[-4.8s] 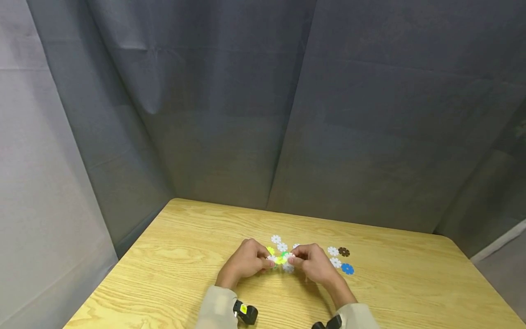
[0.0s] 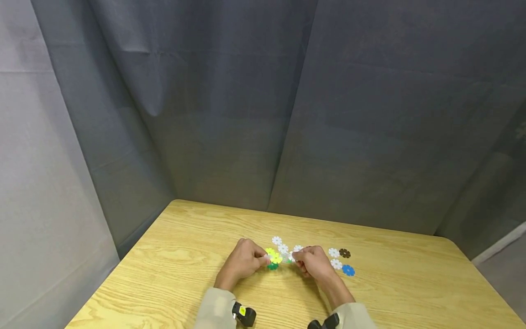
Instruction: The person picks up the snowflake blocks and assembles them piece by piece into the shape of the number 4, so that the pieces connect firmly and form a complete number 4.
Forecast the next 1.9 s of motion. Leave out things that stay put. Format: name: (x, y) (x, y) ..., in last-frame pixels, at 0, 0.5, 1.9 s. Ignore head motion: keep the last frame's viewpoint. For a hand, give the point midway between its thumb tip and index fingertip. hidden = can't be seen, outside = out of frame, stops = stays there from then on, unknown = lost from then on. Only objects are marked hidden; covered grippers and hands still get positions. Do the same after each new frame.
yellow snowflake block: (276, 258) (275, 258) (267, 267)
white snowflake block: (285, 257) (284, 257) (274, 261)

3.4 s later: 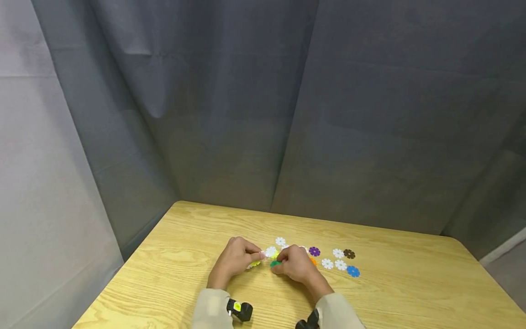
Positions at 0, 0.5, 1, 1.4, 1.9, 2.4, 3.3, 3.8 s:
yellow snowflake block: (256, 263) (256, 263) (257, 264) (259, 264) (261, 265) (263, 265) stops
white snowflake block: (262, 256) (262, 257) (264, 258) (266, 258) (268, 259) (269, 259) stops
dark green snowflake block: (275, 264) (275, 263) (280, 261) (285, 253) (288, 247) stops
right hand: (280, 264) (282, 263) (288, 260) (293, 252) stops

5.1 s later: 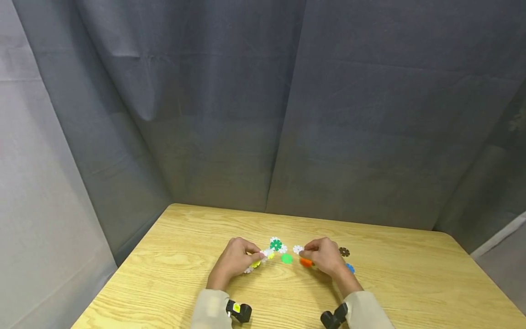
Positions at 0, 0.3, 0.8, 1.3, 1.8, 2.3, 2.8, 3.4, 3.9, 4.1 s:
dark green snowflake block: (276, 245) (277, 245) (277, 246) (278, 247) (278, 247) (280, 249) (280, 250) (282, 251) stops
orange snowflake block: (306, 261) (306, 261) (305, 260) (306, 261) (308, 261) (306, 260) (303, 256) (300, 247) (296, 245) (295, 245)
right hand: (308, 250) (310, 255) (311, 261) (314, 259) (316, 261) (316, 260) (313, 256) (308, 248) (304, 246) (303, 245)

